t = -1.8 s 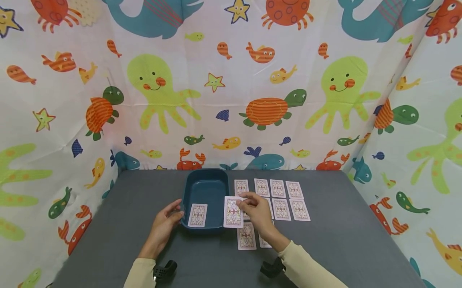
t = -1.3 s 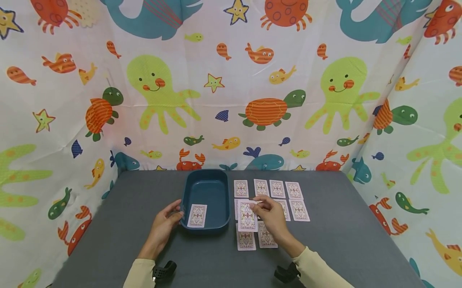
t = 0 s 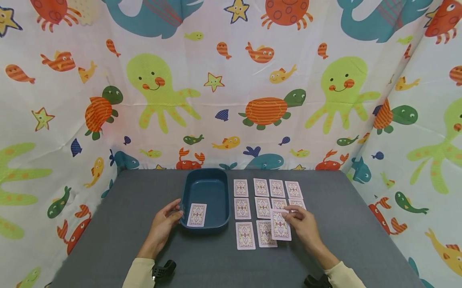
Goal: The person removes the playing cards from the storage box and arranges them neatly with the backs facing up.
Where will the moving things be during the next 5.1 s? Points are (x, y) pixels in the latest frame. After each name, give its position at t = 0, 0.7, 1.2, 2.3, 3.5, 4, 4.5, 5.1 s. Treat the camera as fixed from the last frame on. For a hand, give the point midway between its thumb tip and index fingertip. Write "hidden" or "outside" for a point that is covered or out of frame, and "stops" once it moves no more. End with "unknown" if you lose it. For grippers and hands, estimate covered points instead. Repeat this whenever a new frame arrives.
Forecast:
playing card with patterned back: (281, 225) (286, 231) stops
right hand: (284, 211) (289, 217) (290, 219) (288, 202) (232, 190) (211, 193) (202, 197) (201, 203)

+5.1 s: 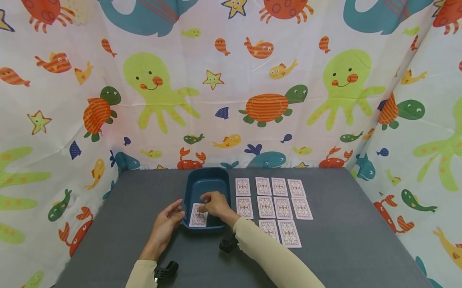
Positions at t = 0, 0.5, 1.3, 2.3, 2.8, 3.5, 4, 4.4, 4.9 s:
playing card with patterned back: (199, 214) (199, 215) (198, 215) (197, 210) (199, 200) (209, 201) (223, 204) (236, 208) (249, 213)
right hand: (202, 203) (204, 206) (206, 211) (203, 198) (206, 188) (216, 188) (229, 190) (241, 193) (254, 198)

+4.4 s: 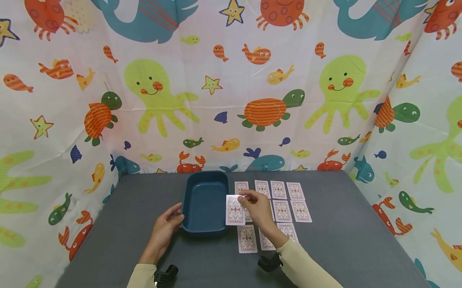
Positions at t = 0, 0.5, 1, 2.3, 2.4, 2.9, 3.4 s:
playing card with patterned back: (235, 210) (249, 216) (263, 220) (301, 228) (303, 229) (308, 233) (308, 234)
right hand: (240, 196) (252, 201) (266, 205) (303, 213) (305, 214) (309, 217) (310, 219)

